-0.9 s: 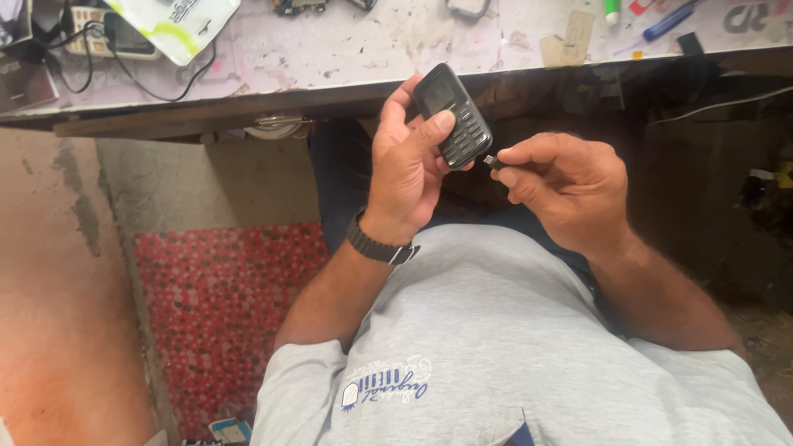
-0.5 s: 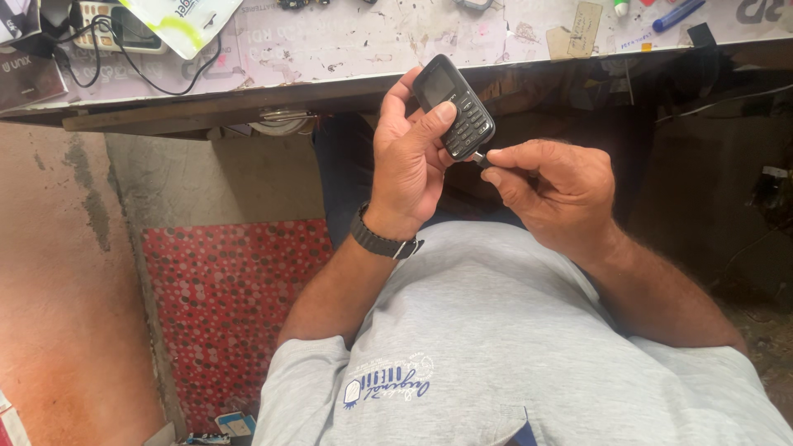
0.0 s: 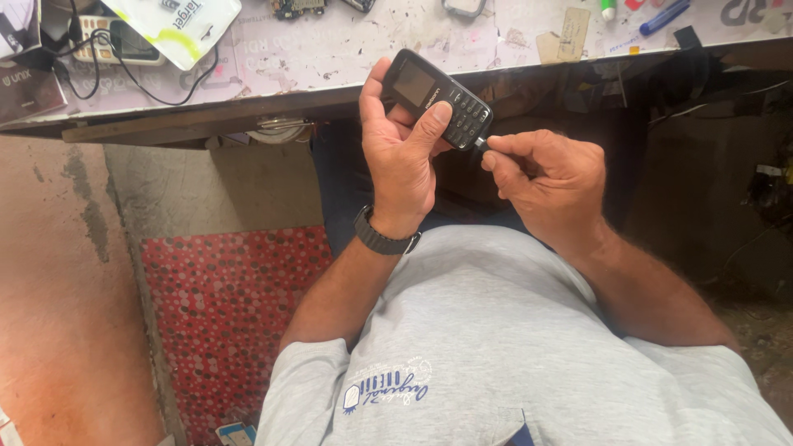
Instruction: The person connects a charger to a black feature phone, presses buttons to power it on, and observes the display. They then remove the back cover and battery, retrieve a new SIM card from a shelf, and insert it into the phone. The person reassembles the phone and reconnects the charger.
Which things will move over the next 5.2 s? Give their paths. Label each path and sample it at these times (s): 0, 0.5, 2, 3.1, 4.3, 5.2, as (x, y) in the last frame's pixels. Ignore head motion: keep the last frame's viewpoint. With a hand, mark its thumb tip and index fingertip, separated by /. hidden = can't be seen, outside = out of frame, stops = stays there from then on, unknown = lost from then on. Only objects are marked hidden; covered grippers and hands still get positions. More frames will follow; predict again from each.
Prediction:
black feature phone: (437, 99) (440, 67) outside outside stops
black charger cable plug: (482, 145) (491, 118) (467, 72) (465, 58) stops
left hand: (440, 109)/(391, 61) (450, 80)/(387, 26) (445, 21)/outside (458, 1)/outside stops
right hand: (488, 154)/(493, 142) (496, 132)/(501, 117) (534, 32)/(556, 15) outside outside outside

